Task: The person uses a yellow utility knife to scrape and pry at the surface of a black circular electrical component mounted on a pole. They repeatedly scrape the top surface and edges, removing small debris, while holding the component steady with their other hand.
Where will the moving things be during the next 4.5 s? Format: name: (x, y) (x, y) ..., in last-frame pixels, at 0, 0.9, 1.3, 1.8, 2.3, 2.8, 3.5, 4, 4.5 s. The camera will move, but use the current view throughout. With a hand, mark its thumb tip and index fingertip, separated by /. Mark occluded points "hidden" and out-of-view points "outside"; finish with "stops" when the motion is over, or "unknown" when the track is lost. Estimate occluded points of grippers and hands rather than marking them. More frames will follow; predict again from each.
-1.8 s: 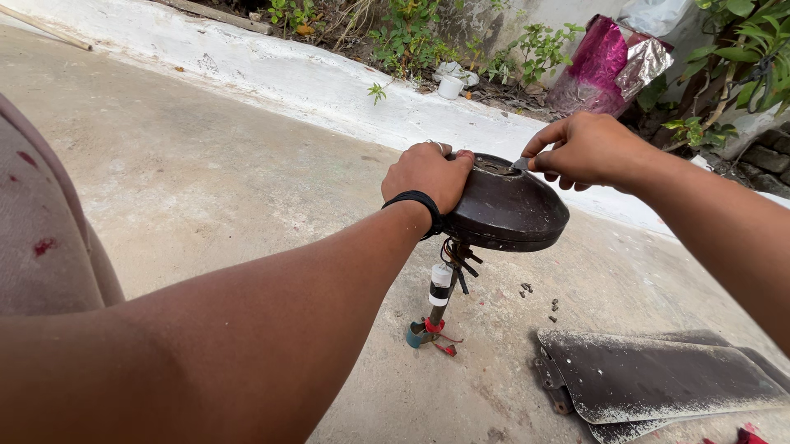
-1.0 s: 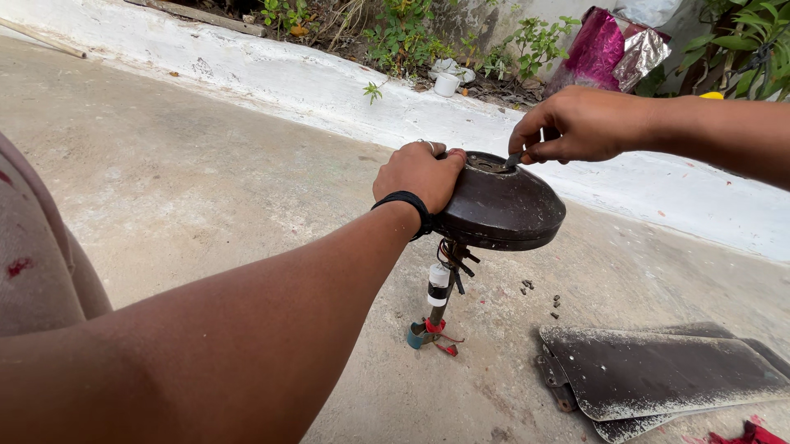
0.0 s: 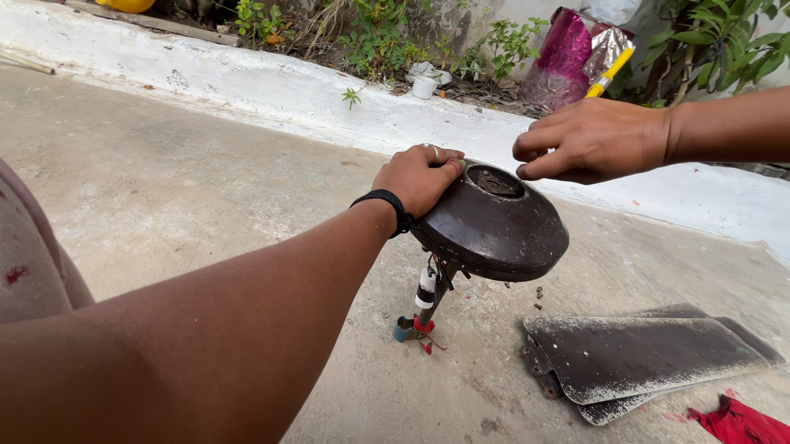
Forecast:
yellow-handled knife: (585, 104) (594, 122) (599, 125) (583, 121) (575, 102) (592, 107) (625, 147) (620, 186) (607, 171)
left hand: (458, 165)/(457, 159) (457, 163)/(458, 160) (449, 165)/(445, 160) (505, 216)/(450, 164) (512, 220)/(462, 162) (509, 218)/(462, 159) (515, 216)/(466, 158) (515, 202)/(446, 167) (518, 206)/(453, 174)
right hand: (549, 180)/(519, 176) (531, 181)/(515, 180) (528, 182)/(512, 176) (517, 180)/(501, 177) (538, 179)/(518, 174) (538, 183)/(511, 177) (538, 127)/(531, 125) (537, 168)/(531, 175) (530, 166)/(527, 175)

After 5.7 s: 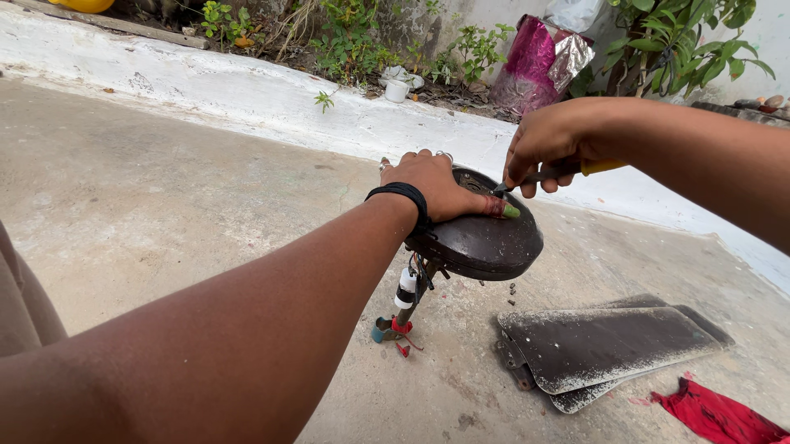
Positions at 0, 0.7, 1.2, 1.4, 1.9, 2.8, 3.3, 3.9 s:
yellow-handled knife: (578, 169) (503, 191) (577, 158) (488, 175) (583, 179) (584, 156) (584, 143) (569, 163)
black ceiling fan motor with rod: (474, 227) (468, 217) (468, 217) (462, 214) (472, 212) stops
left hand: (505, 215)/(444, 176) (492, 202)/(436, 175) (493, 200)/(429, 176) (489, 196)/(425, 176) (498, 190)/(429, 167) (508, 198)/(435, 171) (503, 195)/(432, 166) (507, 192)/(431, 164)
right hand: (510, 174)/(514, 184) (505, 172)/(504, 181) (496, 172)/(501, 174) (498, 172)/(489, 172) (513, 161)/(508, 167) (501, 169)/(510, 177) (497, 168)/(503, 170) (500, 161)/(501, 172)

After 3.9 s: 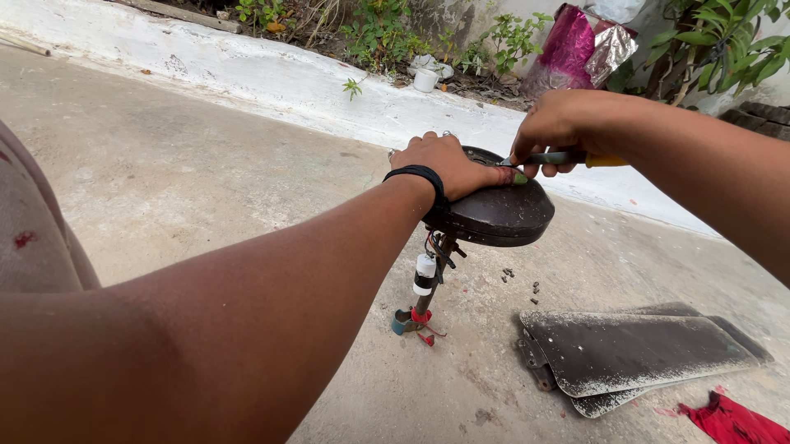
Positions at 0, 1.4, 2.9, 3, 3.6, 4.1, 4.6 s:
yellow-handled knife: (586, 158) (598, 123) (602, 170) (600, 168) (584, 158) (586, 153) (610, 124)

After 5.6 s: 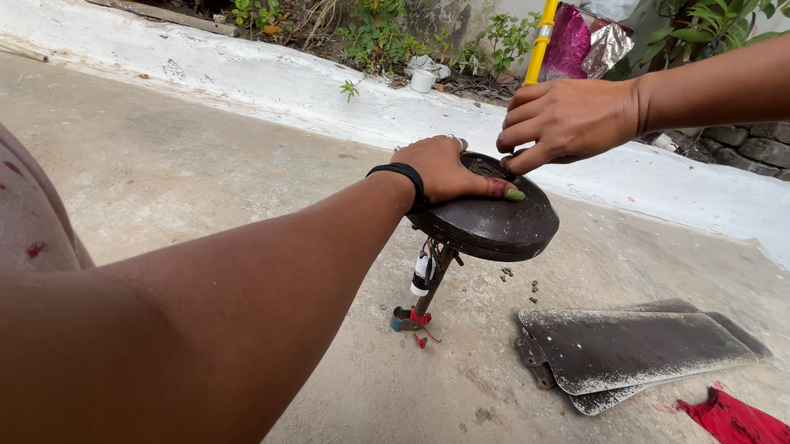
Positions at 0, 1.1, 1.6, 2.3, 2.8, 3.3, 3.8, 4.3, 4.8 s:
yellow-handled knife: (532, 76) (600, 163) (593, 162) (606, 137) (582, 141) (560, 160) (589, 122) (567, 80) (605, 161)
left hand: (510, 199)/(455, 172) (504, 184)/(449, 156) (513, 186)/(449, 159) (522, 196)/(464, 163) (516, 191)/(452, 163) (517, 185)/(448, 156) (515, 182)/(448, 162) (501, 195)/(454, 149) (501, 186)/(453, 141)
right hand: (537, 161)/(504, 168) (516, 138)/(512, 142) (520, 153)/(517, 164) (518, 167)/(529, 173) (506, 161)/(513, 167) (515, 160)/(520, 169) (509, 162)/(507, 158) (535, 165)/(499, 171) (513, 126)/(511, 134)

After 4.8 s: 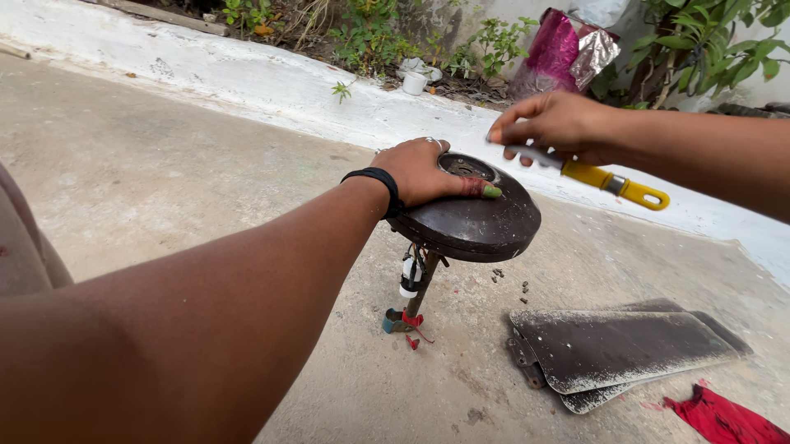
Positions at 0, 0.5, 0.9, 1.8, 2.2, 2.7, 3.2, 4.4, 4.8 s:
yellow-handled knife: (578, 170) (589, 172) (576, 154) (576, 140) (567, 96) (582, 94) (546, 83) (584, 136) (564, 97)
left hand: (483, 193)/(440, 150) (489, 190)/(437, 160) (488, 190)/(436, 172) (492, 191)/(441, 170) (504, 197)/(448, 171) (495, 193)/(445, 176) (489, 189)/(439, 166) (495, 192)/(441, 169) (506, 200)/(455, 181)
right hand: (495, 137)/(494, 144) (506, 154)/(500, 156) (504, 158)/(501, 165) (510, 161)/(507, 165) (505, 163)/(504, 166) (499, 164)/(496, 166) (504, 168)/(492, 164) (506, 161)/(507, 166) (507, 170)/(514, 165)

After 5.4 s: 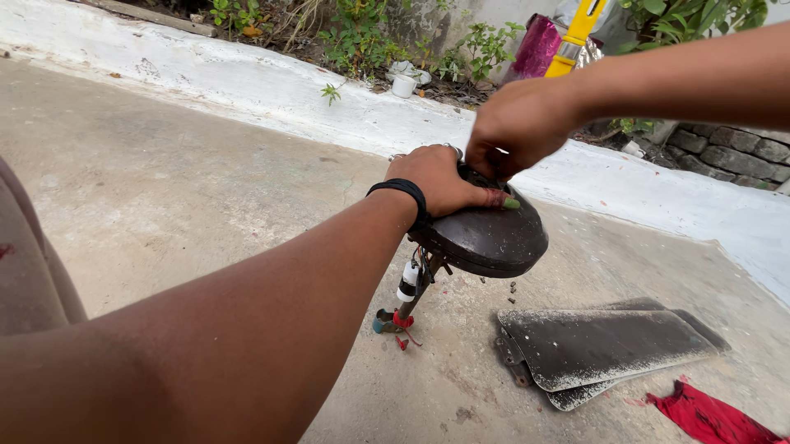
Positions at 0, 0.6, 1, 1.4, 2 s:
yellow-handled knife: (555, 72) (590, 168) (599, 165) (604, 161) (574, 135)
left hand: (505, 204)/(454, 183) (497, 199)/(446, 170) (500, 201)/(450, 164) (496, 199)/(444, 162) (488, 193)/(431, 155)
right hand: (506, 178)/(497, 175) (518, 170)/(508, 178) (512, 155)/(514, 179) (516, 169)/(515, 171) (498, 170)/(492, 168)

